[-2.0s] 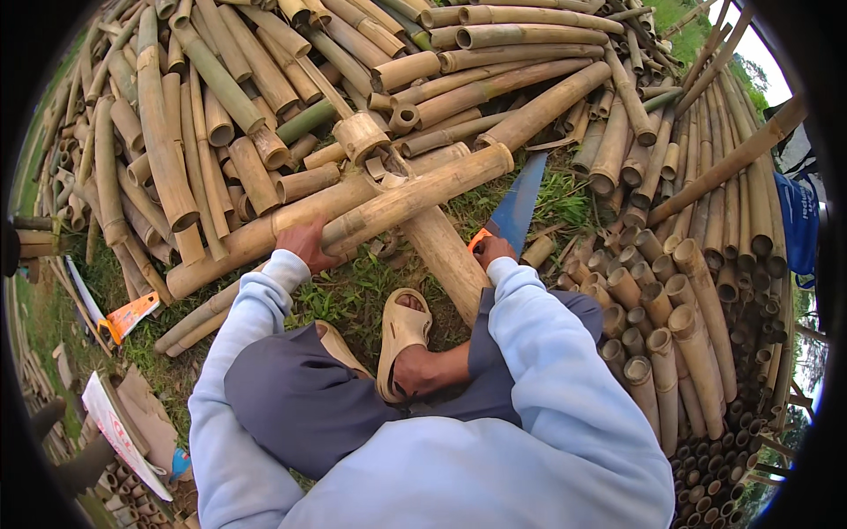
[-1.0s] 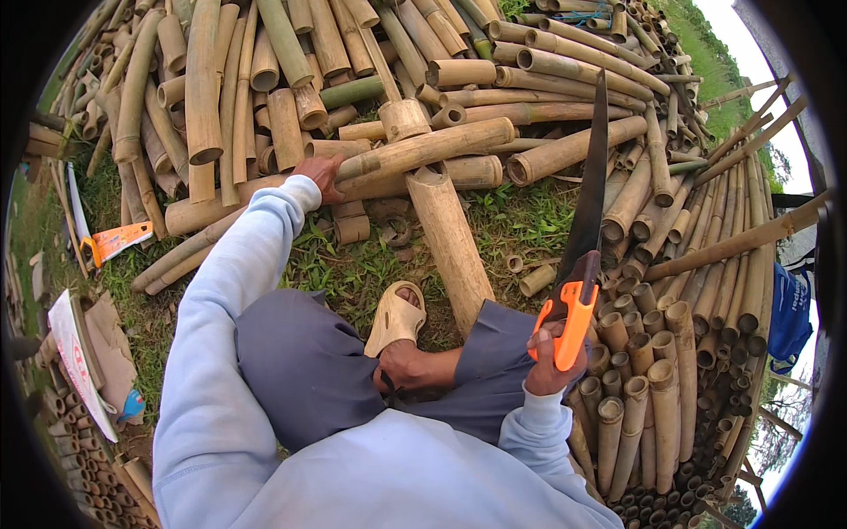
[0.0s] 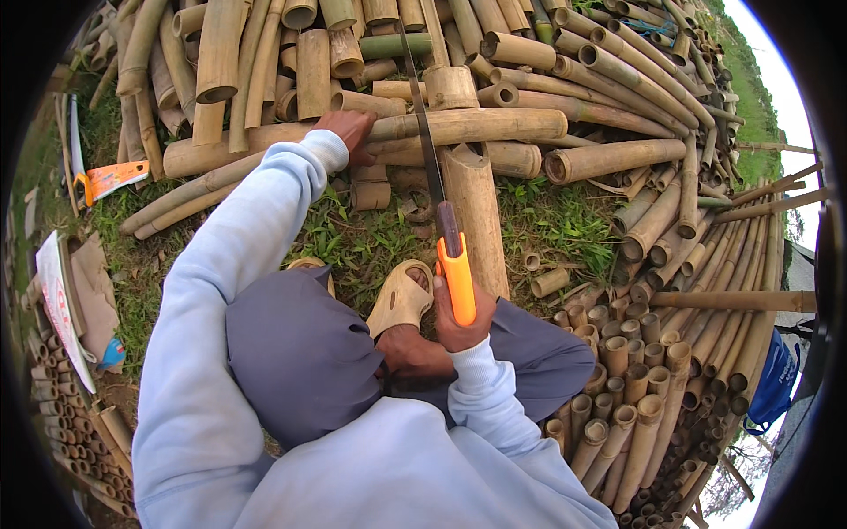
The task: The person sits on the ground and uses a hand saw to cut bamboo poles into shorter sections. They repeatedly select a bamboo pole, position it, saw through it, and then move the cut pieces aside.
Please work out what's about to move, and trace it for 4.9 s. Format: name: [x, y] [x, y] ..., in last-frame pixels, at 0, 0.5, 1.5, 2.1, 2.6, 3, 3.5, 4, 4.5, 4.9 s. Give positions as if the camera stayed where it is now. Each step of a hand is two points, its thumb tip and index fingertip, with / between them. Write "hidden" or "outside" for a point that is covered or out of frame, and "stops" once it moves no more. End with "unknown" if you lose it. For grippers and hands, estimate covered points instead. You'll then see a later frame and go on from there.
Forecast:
hand saw with orange handle: [439, 198] [433, 159] [433, 157] [437, 197] [438, 209] [430, 164] [432, 166] [437, 193] [438, 214] [436, 178]
right hand: [436, 284]/[440, 276] [433, 254]/[436, 256] [431, 238]/[434, 240] [438, 287]/[440, 275] [440, 299]/[442, 289] [432, 259]/[434, 258] [429, 255]/[434, 257] [437, 292]/[440, 285] [440, 302]/[442, 295] [434, 283]/[437, 279]

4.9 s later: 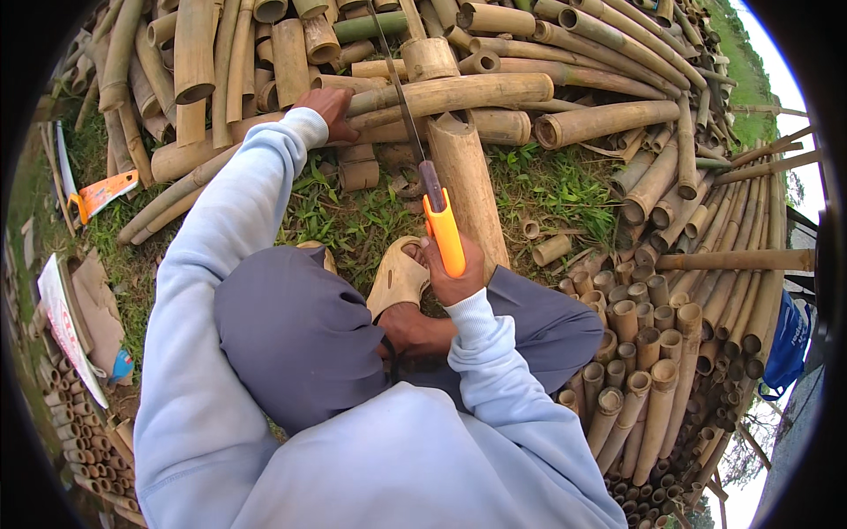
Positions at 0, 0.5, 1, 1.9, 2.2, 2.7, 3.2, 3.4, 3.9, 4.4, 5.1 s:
hand saw with orange handle: [421, 152] [423, 189] [432, 219] [431, 218] [417, 153] [413, 149] [412, 144] [412, 147] [426, 159] [420, 137] [442, 257]
long thick pale bamboo pole: [363, 114] [356, 120] [353, 122] [355, 119] [358, 121] [340, 115] [326, 128] [333, 128] [339, 125] [347, 121] [339, 125]
thin split bamboo strip: [328, 108] [322, 114] [329, 112] [324, 111] [324, 114] [297, 152] [293, 225] stops
left hand: [349, 138]/[343, 106] [346, 142]/[337, 114] [347, 136]/[334, 109] [345, 140]/[334, 111] [348, 139]/[339, 109] [335, 147]/[328, 123] [358, 145]/[352, 97] [357, 136]/[351, 109] [367, 138]/[356, 113] stops
right hand: [429, 259]/[432, 255] [436, 280]/[437, 270] [440, 307]/[443, 296] [441, 306]/[442, 289] [425, 233]/[427, 232] [424, 230]/[427, 225] [420, 225]/[426, 224] [420, 232]/[426, 228] [443, 262]/[444, 256] [428, 237]/[431, 232] [452, 329]/[455, 311]

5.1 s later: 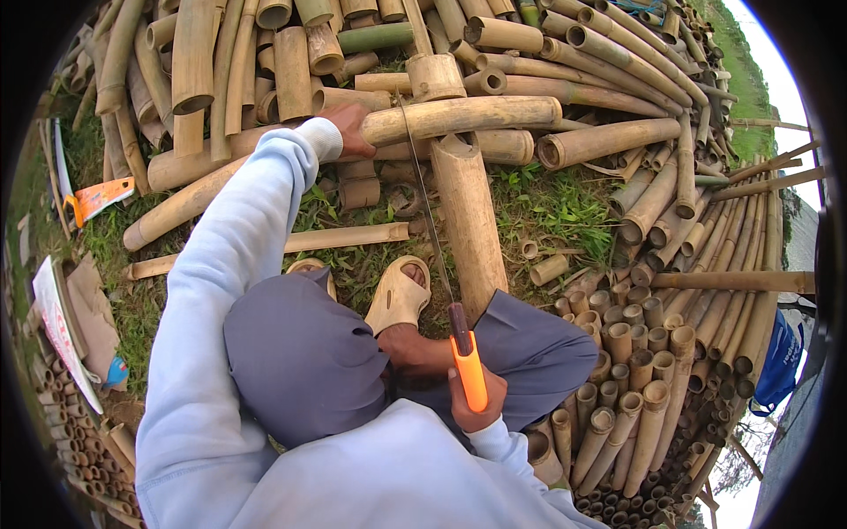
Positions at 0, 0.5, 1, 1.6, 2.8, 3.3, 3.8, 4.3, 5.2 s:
hand saw with orange handle: [445, 278] [424, 166] [430, 149] [433, 218] [427, 191] [442, 263] [450, 269] [437, 210] [551, 219]
left hand: [367, 150]/[360, 127] [373, 148]/[362, 118] [378, 149]/[367, 125] [372, 147]/[360, 124] [369, 150]/[357, 126] [366, 149]/[356, 123] [364, 151]/[359, 127] [370, 157]/[366, 131] [366, 164]/[382, 110]
right hand: [452, 349]/[456, 331] [426, 248]/[429, 242] [435, 252]/[434, 244] [439, 304]/[445, 300] [430, 284]/[433, 275] [446, 344]/[450, 328] [456, 352]/[461, 336] [447, 298]/[450, 284] [506, 233]/[521, 234]

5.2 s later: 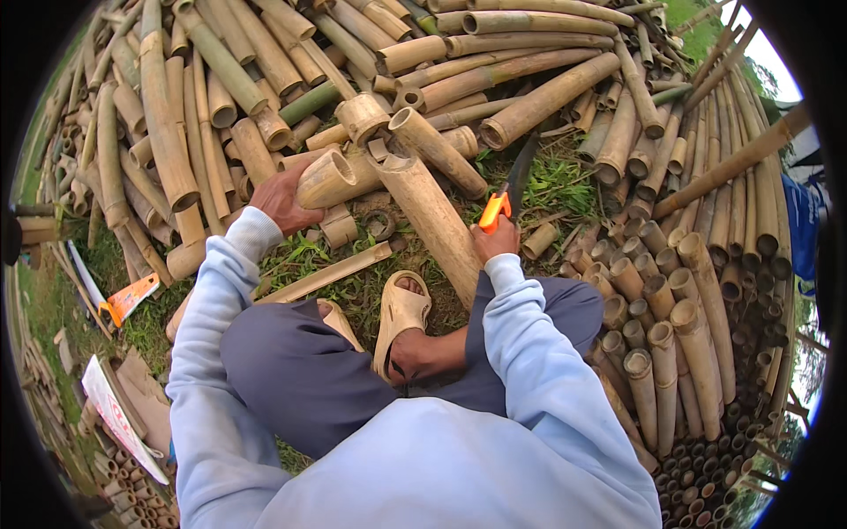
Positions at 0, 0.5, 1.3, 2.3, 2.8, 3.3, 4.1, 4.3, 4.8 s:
long thick pale bamboo pole: [285, 205] [506, 181] [721, 328] [713, 313] stops
short bamboo section: [437, 152] [437, 152] [437, 152] [423, 144] [418, 131] [449, 89] [265, 19] [307, 80] [307, 80]
left hand: [317, 210]/[315, 165] [574, 232]/[590, 155] [350, 134]/[402, 41] [380, 380]/[398, 333] [387, 373]/[390, 318] [393, 369]/[390, 330] [372, 380]/[370, 321] [369, 378]/[371, 323] [334, 356]/[321, 308]
right hand: [474, 222]/[489, 217] [325, 269]/[370, 208] [744, 345]/[726, 338] [455, 173]/[466, 166] [402, 147]/[425, 111] [409, 101]/[430, 57] [166, 149]/[173, 49] [350, 298]/[339, 250] [476, 346]/[476, 304]

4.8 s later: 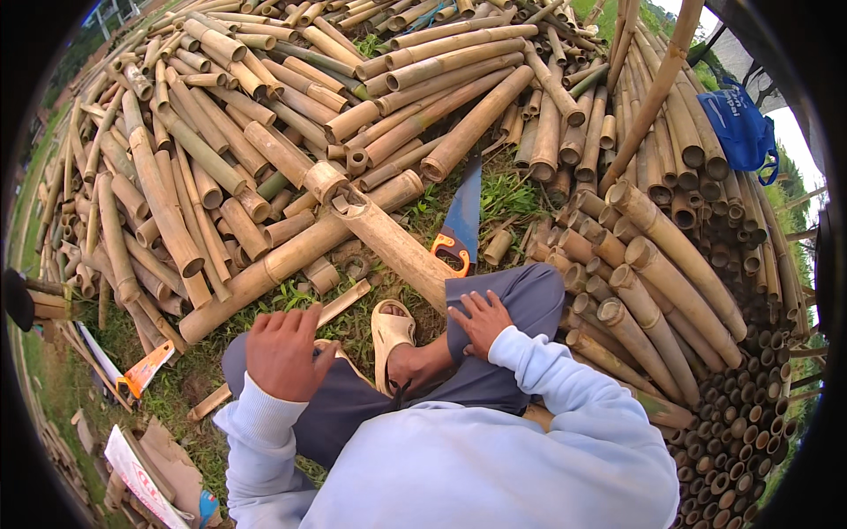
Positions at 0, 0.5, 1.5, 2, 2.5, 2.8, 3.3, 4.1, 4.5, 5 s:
thin split bamboo strip: [322, 315] [322, 315] [322, 315] [322, 315] [322, 315] [322, 315] [322, 315] [255, 343] [244, 293] [279, 248]
slender grey-brown bamboo pole: [404, 161] [404, 161] [404, 161] [414, 152] [369, 158] [327, 222] [296, 252] [271, 277] [255, 281] [296, 258]
left hand: [329, 351]/[314, 311] [246, 370]/[239, 347] [238, 373]/[239, 357] [239, 376]/[237, 365] [250, 359]/[247, 348] [241, 367]/[245, 350] [260, 328]/[241, 293] [267, 303]/[255, 294] [284, 291]/[263, 280] [281, 282]/[265, 274]
right hand: [463, 348]/[453, 311] [411, 189]/[419, 185] [452, 178]/[460, 173] [400, 155]/[430, 168] [368, 167]/[369, 172] [284, 253]/[288, 254] [303, 316]/[302, 308] [363, 284]/[345, 280] [370, 205]/[357, 191] [353, 128]/[359, 129]

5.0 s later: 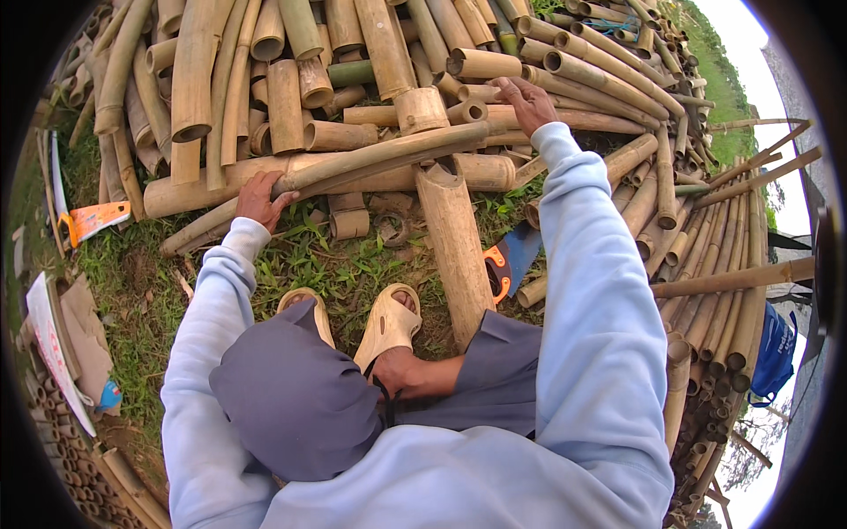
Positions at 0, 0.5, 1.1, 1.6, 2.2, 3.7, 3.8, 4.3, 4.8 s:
thin split bamboo strip: [324, 172] [319, 184] [342, 311] stops
slender grey-brown bamboo pole: [331, 183] [325, 183] [319, 184] [318, 213] hidden hidden hidden hidden hidden
reddish-tan bamboo pole with green patch: [582, 120] [582, 120] [582, 120] [582, 120] [582, 120] [582, 120] [568, 119] [577, 130] [614, 169]
left hand: [293, 194]/[279, 173] [264, 221]/[254, 192] [271, 252]/[241, 205] [267, 290]/[242, 266] unknown
right hand: [497, 81]/[495, 84] [484, 105]/[484, 98] [383, 171]/[370, 158] [404, 166]/[376, 145] [458, 317]/[485, 281] [489, 134]/[504, 139] [477, 127]/[496, 131] [502, 145]/[520, 149] [581, 199]/[580, 214]

